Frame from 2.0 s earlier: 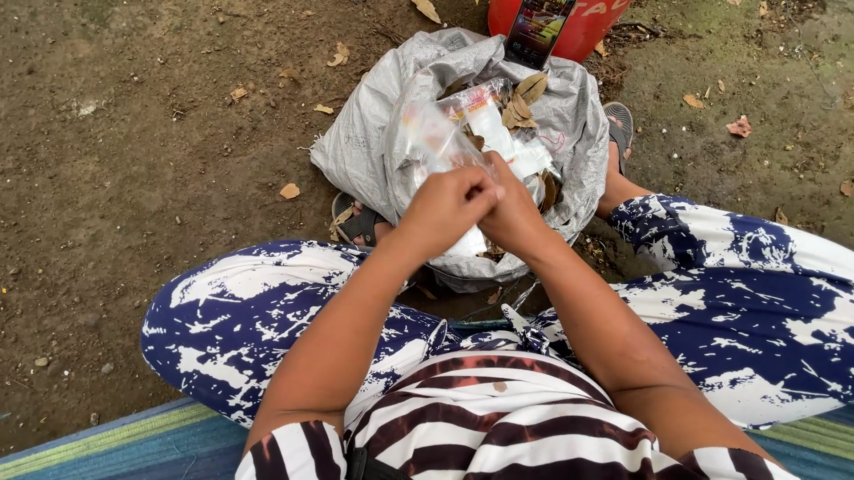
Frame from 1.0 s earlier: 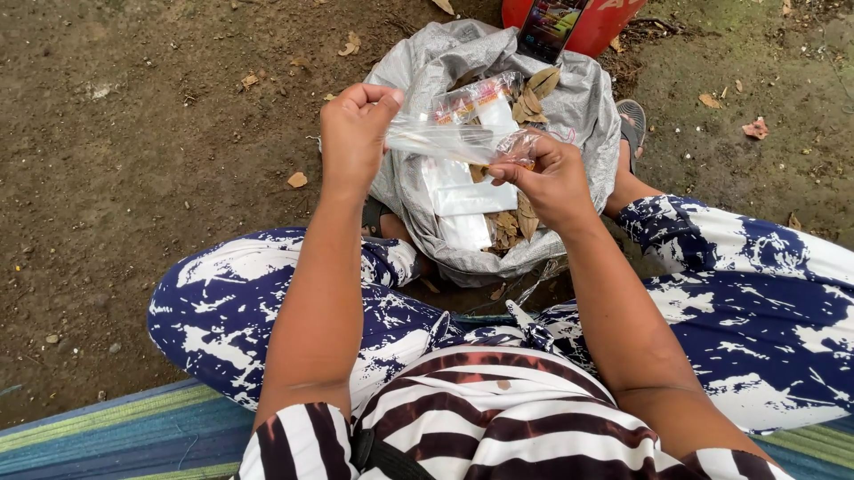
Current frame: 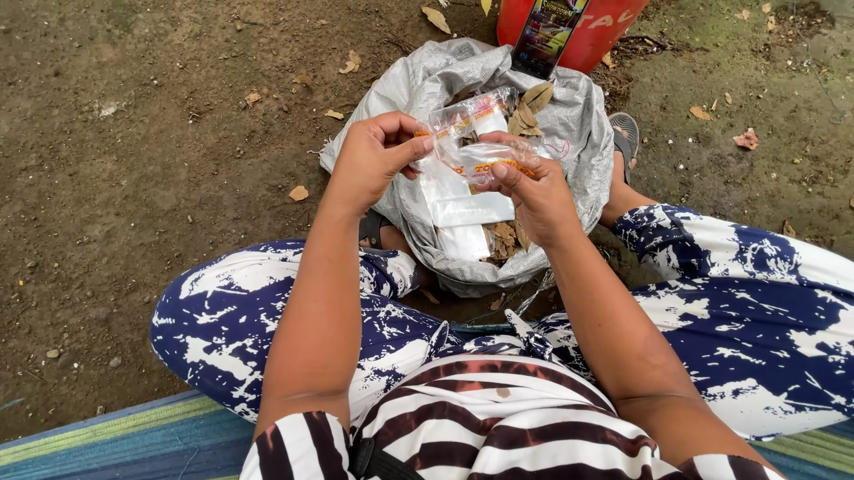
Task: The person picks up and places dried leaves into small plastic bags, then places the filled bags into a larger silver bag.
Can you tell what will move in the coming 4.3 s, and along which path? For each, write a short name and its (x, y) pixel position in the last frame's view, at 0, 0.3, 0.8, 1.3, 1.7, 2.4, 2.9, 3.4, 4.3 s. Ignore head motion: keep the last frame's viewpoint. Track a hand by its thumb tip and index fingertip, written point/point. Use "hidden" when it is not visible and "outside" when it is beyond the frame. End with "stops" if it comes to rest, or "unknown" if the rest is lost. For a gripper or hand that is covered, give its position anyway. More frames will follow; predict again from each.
clear wrapper with orange print: (480, 157) (484, 146) (396, 86) (487, 151) (497, 178) hidden hidden (522, 168) (522, 168)
stack of small plastic bags: (472, 209) (472, 209) (472, 209) (472, 209) (475, 214) (499, 175) (505, 161) (435, 147) (494, 215)
left hand: (433, 142)/(429, 133) (421, 130)/(419, 127) (320, 88)/(320, 92) (422, 152)/(419, 151) (465, 183)/(434, 164) (500, 185)/(512, 196) (488, 169)/(496, 164) (411, 112)/(439, 115) (511, 179)/(518, 210)
right hand: (491, 164)/(486, 151) (510, 155)/(523, 157) (515, 170)/(516, 176) (496, 202)/(485, 182) (496, 219)/(498, 210) (522, 147)/(530, 124) (496, 156)/(493, 155) (492, 207)/(473, 203) (504, 158)/(504, 179)

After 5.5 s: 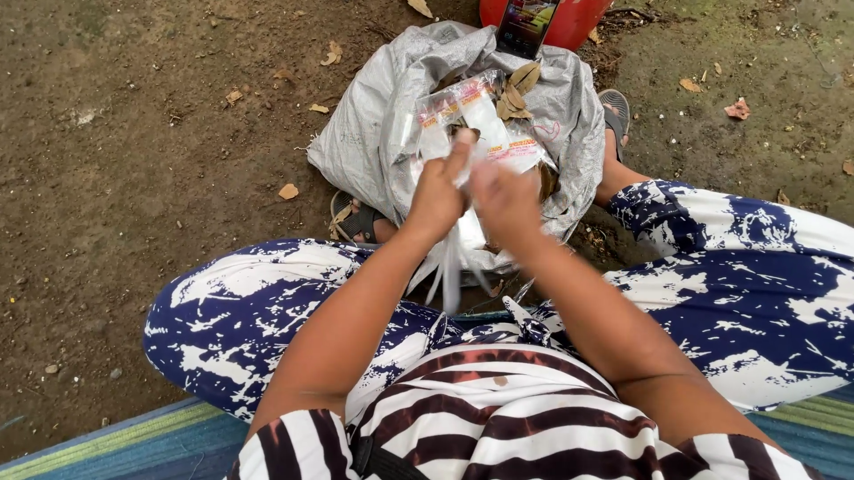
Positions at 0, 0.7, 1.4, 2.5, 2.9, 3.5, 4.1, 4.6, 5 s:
clear wrapper with orange print: (514, 152) (514, 152) (514, 152) (514, 152) (514, 152) (514, 152) (445, 65) (440, 5) hidden
clear wrapper with orange print: (456, 97) (456, 97) (456, 97) (456, 97) (456, 97) (456, 97) (445, 82) (448, 44) hidden
stack of small plastic bags: (462, 227) (455, 218) (455, 187) (463, 250) (458, 238) (454, 166) (374, 114) (432, 139) (448, 175)
left hand: (464, 145)/(479, 192) (448, 140)/(456, 174) (446, 130)/(473, 185) (462, 184)/(469, 202) (462, 182)/(466, 196) (419, 142)/(450, 168) (398, 137)/(387, 151) (457, 158)/(469, 141) (449, 174)/(420, 185)
right hand: (477, 182)/(478, 204) (464, 153)/(469, 182) (455, 147)/(462, 158) (441, 200)/(451, 220) (437, 170)/(449, 187) (472, 179)/(468, 147) (470, 115)/(470, 113) (488, 74)/(477, 77) unknown

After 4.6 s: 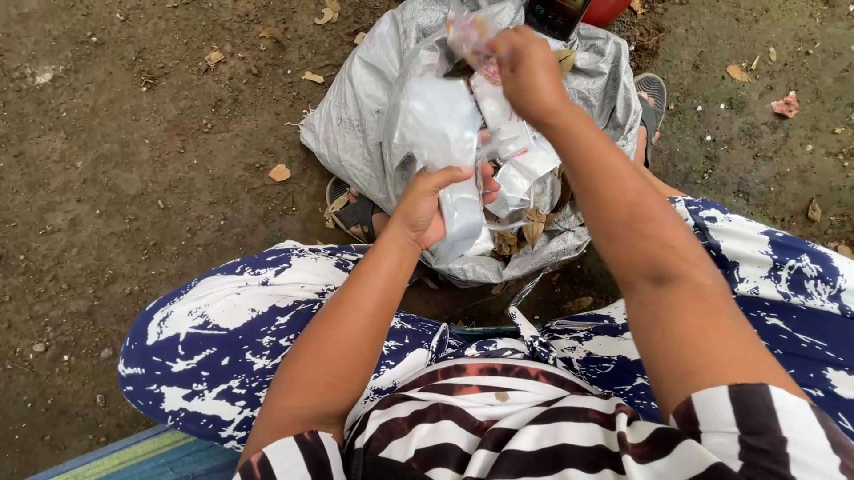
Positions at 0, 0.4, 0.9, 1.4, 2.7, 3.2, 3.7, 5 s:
stack of small plastic bags: (443, 153) (456, 172) (450, 165) (457, 244) stops
stack of small plastic bags: (494, 104) (494, 104) (494, 104) (494, 104) (490, 149) (506, 134) (523, 160) (518, 188)
clear wrapper with orange print: hidden (487, 71) (487, 71) (487, 71) (511, 115) (554, 144) (527, 143) (468, 185)
left hand: (471, 173)/(485, 149) (458, 172)/(424, 177) (458, 192)/(433, 190) (405, 166)/(376, 137) (480, 183)/(479, 176) (447, 134)/(456, 133) (525, 193)/(528, 194) (466, 142)/(459, 149)

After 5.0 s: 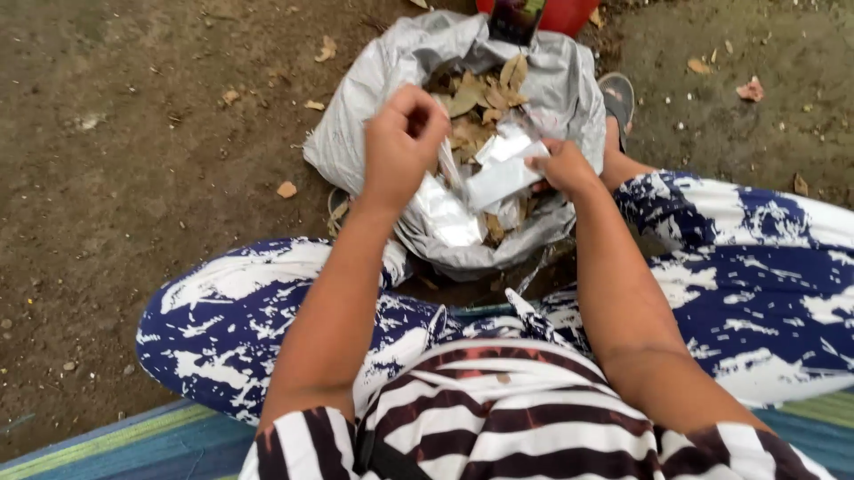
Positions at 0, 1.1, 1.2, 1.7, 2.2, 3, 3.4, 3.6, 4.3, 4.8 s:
stack of small plastic bags: (507, 177) (492, 172) (492, 172) (505, 167) (479, 171) (431, 106) (389, 85) (410, 96) (474, 136) (430, 136)
left hand: (440, 109)/(434, 116) (436, 129)/(442, 123) (443, 134)/(451, 129) (465, 167)/(469, 162) (496, 193)/(502, 190) (451, 114)/(464, 124) (389, 89)/(407, 81) (393, 92)/(426, 87) (469, 130)/(485, 135) (408, 96)/(427, 93)
right hand: (531, 157)/(530, 149) outside (557, 36)/(540, 36) (500, 197)/(486, 178) (495, 158)/(487, 140) (453, 167)/(458, 136) (444, 203)/(440, 210) (448, 165)/(448, 155) (483, 116)/(475, 120) (495, 122)/(484, 111)

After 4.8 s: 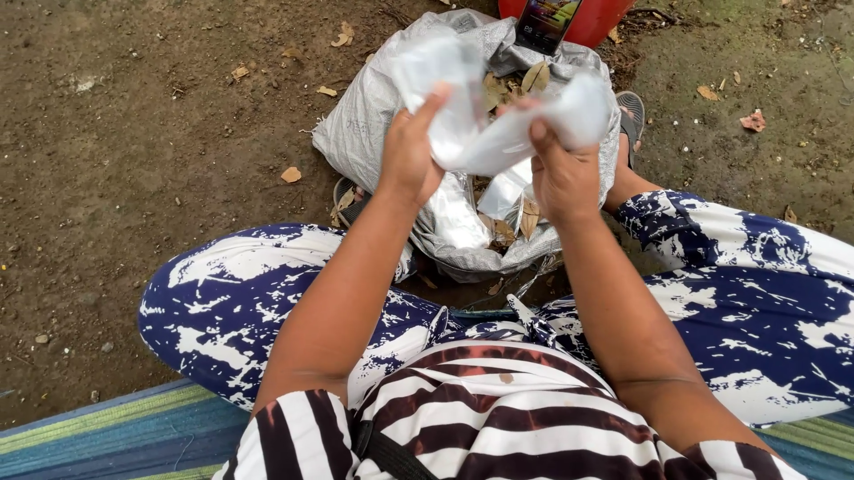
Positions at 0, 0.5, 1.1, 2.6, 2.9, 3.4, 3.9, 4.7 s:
stack of small plastic bags: (474, 133) (421, 124) (433, 116) (499, 155) (476, 211) (450, 186) (478, 179) (465, 228)
left hand: (442, 92)/(459, 92) (387, 66)/(410, 57) (427, 84)/(446, 90) (500, 123)/(497, 185) (465, 131)/(478, 177) (450, 120)/(454, 162) (459, 121)/(477, 150) (454, 118)/(454, 161)
right hand: (530, 127)/(520, 115) (484, 223)/(468, 205) (500, 125)/(469, 118) (504, 129)/(505, 156) (484, 124)/(496, 151) (450, 172)/(470, 187) (469, 124)/(481, 148) (464, 115)/(477, 166)

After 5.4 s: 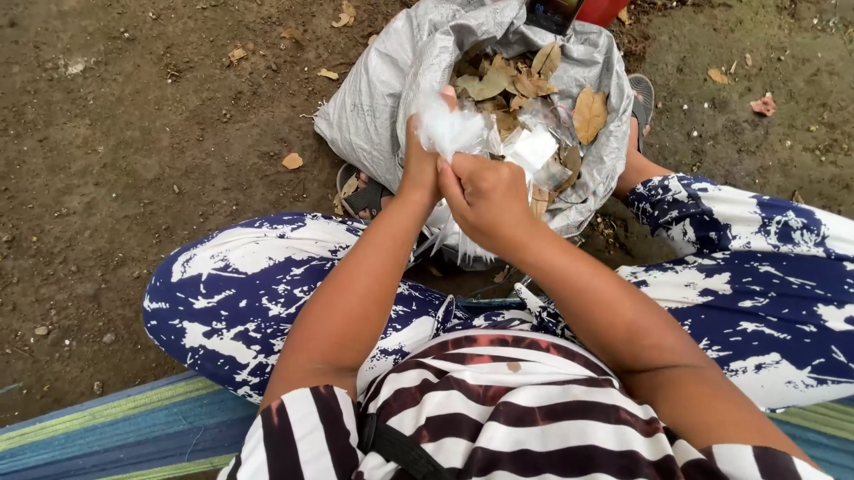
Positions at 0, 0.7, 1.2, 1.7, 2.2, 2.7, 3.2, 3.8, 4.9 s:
stack of small plastic bags: (451, 153) (451, 131) (445, 159) (456, 130) (468, 111) stops
folded pack of plastic bags: (531, 151) (531, 151) (531, 151) (531, 151) (531, 151) (531, 151) (531, 151) (531, 151) (495, 102)
left hand: (458, 107)/(460, 124) (460, 102)/(457, 95) (453, 121)/(426, 139) (458, 106)/(428, 130) (452, 122)/(422, 135) (457, 136)/(430, 139) (455, 135)/(421, 138) (453, 126)/(422, 136) (488, 128)/(491, 106)
right hand: (445, 155)/(460, 187) (453, 176)/(452, 165) (453, 197)/(459, 194) (432, 184)/(425, 181) (438, 171)/(433, 169) (418, 166)/(423, 152) (432, 155)/(427, 151) (435, 164)/(441, 172) (514, 84)/(512, 80)

